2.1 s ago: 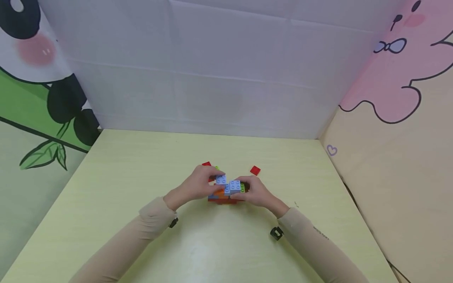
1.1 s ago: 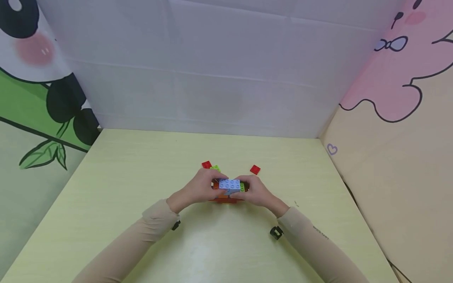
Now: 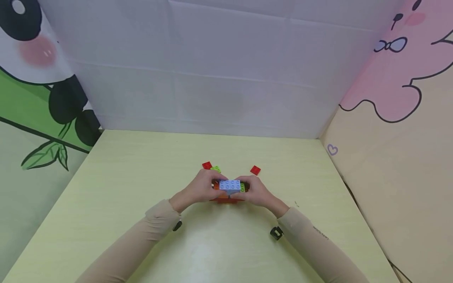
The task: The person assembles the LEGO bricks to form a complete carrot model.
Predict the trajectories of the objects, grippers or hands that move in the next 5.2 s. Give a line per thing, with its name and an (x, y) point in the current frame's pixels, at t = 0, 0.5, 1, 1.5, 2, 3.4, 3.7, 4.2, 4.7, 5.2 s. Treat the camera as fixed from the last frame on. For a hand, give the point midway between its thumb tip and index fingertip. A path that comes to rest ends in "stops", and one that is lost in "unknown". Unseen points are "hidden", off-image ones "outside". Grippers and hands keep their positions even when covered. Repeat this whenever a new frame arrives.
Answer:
left hand: (222, 187) (223, 188) (222, 188) (221, 188) (212, 172) (205, 178) (206, 179) (207, 173) (211, 173) (213, 177)

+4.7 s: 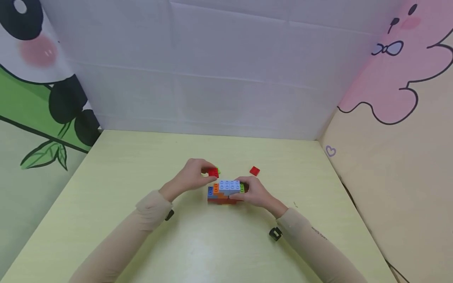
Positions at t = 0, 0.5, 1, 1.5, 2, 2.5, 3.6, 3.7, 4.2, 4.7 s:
red square LEGO plate: (213, 172) (215, 175) (216, 181) (217, 182) (218, 181) stops
left hand: (211, 174) (213, 177) (214, 183) (215, 184) (216, 184) (217, 184) stops

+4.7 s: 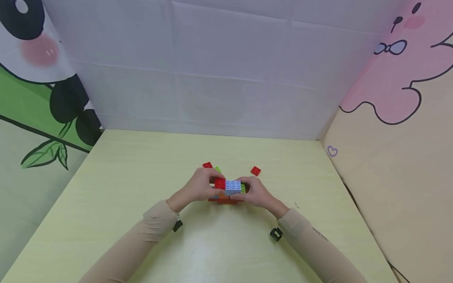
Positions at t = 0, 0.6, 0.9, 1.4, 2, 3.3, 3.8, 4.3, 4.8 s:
left hand: (220, 186) (220, 187) (220, 187) (219, 187) (219, 187) (202, 165) (204, 168) (204, 162) (210, 163)

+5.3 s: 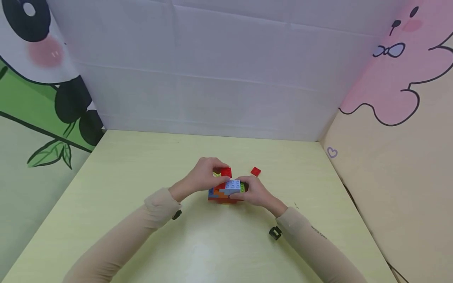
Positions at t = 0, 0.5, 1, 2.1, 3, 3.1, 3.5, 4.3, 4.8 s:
red square LEGO plate: (226, 171) (230, 180) stops
left hand: (224, 173) (227, 181) (227, 183) stops

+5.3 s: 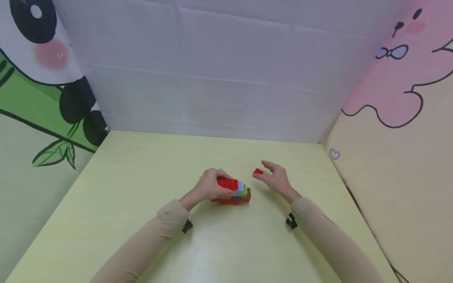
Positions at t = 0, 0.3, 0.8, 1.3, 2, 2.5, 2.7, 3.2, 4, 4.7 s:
red square LEGO plate: (258, 172) (258, 172) (257, 173) (259, 173) (248, 178) (244, 183) stops
right hand: (251, 168) (250, 170) (248, 173) (249, 174) (239, 178) (234, 184) (233, 185) stops

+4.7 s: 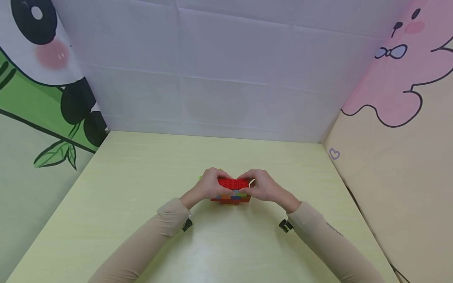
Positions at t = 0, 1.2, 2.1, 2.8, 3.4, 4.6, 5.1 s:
lime green LEGO plate: hidden hidden (203, 181) (203, 181) (204, 181) (213, 174) (217, 180)
left hand: (228, 187) (228, 187) (211, 170) (201, 179) (201, 181) (211, 176) (216, 181)

